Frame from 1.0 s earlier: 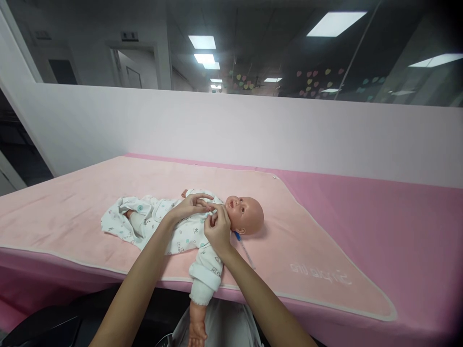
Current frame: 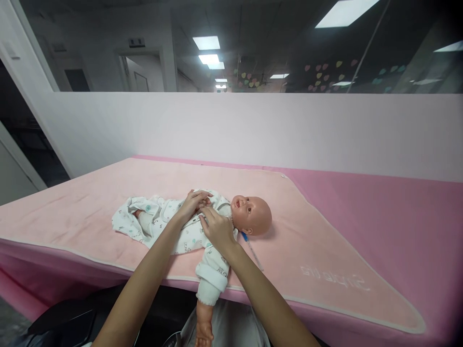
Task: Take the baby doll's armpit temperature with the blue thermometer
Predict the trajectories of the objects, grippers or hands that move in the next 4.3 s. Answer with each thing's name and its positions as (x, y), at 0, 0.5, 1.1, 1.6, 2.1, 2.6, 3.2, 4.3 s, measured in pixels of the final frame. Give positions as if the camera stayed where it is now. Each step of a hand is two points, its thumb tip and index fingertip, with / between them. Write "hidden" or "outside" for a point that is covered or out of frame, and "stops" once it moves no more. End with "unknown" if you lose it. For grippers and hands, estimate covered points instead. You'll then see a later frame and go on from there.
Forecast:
left hand: (208, 193)/(212, 196) (202, 206)/(205, 208) (197, 224)/(208, 205) (196, 218)/(206, 198) (195, 219)/(205, 194) (195, 217)/(206, 195) (182, 203)/(184, 200) (181, 226)/(181, 220)
right hand: (202, 215)/(199, 208) (202, 216)/(202, 217) (202, 216)/(203, 217) (202, 215)/(203, 216) (203, 215)/(203, 216) (201, 216)/(201, 216) (193, 223)/(193, 214) (185, 220)/(190, 219)

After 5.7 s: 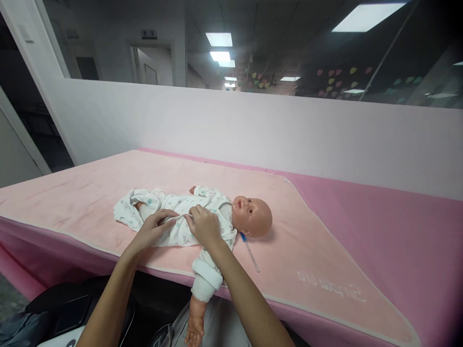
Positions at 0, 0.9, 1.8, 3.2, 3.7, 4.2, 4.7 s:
right hand: (186, 215)/(191, 215) (186, 214)/(192, 214) (187, 215)/(192, 215) (189, 214)/(193, 214) (191, 214)/(194, 216) (230, 234)/(227, 232) (273, 260)/(271, 272)

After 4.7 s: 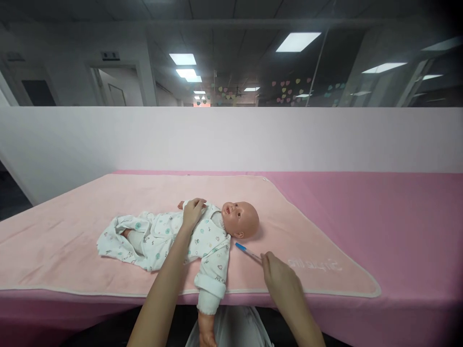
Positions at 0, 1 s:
blue-tipped thermometer: (250, 254) (226, 200)
right hand: (266, 254)/(266, 267) (239, 182)/(259, 192)

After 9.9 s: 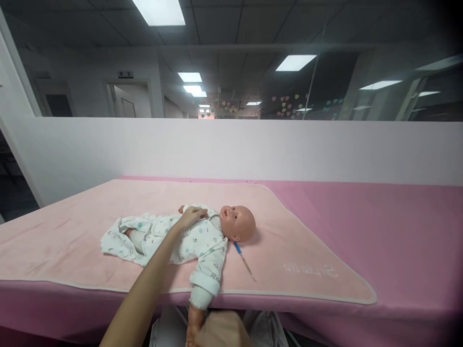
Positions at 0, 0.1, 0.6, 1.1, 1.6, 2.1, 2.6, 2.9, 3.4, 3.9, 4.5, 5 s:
left hand: (209, 208)/(209, 215) (207, 213)/(207, 221) (202, 225)/(204, 225) (203, 221)/(204, 219) (202, 221)/(203, 219) (201, 221)/(205, 216) (202, 218)/(205, 213) (201, 217)/(205, 211) (193, 208)/(194, 203) (193, 215)/(196, 213) (183, 229)/(186, 228) (183, 229)/(185, 230)
right hand: (195, 343)/(190, 333) (199, 287)/(189, 288) (206, 224)/(199, 223) (205, 225)/(198, 218) (204, 224)/(199, 216) (203, 225)/(198, 213) (204, 221)/(200, 212) (203, 219)/(202, 212) (194, 229)/(187, 225) (188, 232)/(188, 232) stops

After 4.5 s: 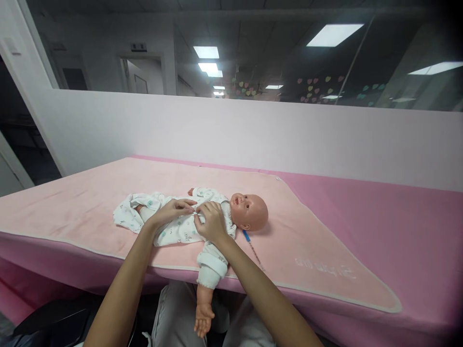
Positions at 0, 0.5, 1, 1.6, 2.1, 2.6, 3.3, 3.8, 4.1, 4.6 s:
left hand: (194, 211)/(196, 211) (193, 212)/(195, 212) (193, 210)/(194, 212) (192, 210)/(193, 211) (192, 210)/(193, 211) (188, 205)/(190, 210) (178, 217)/(178, 216) (183, 223)/(183, 213) stops

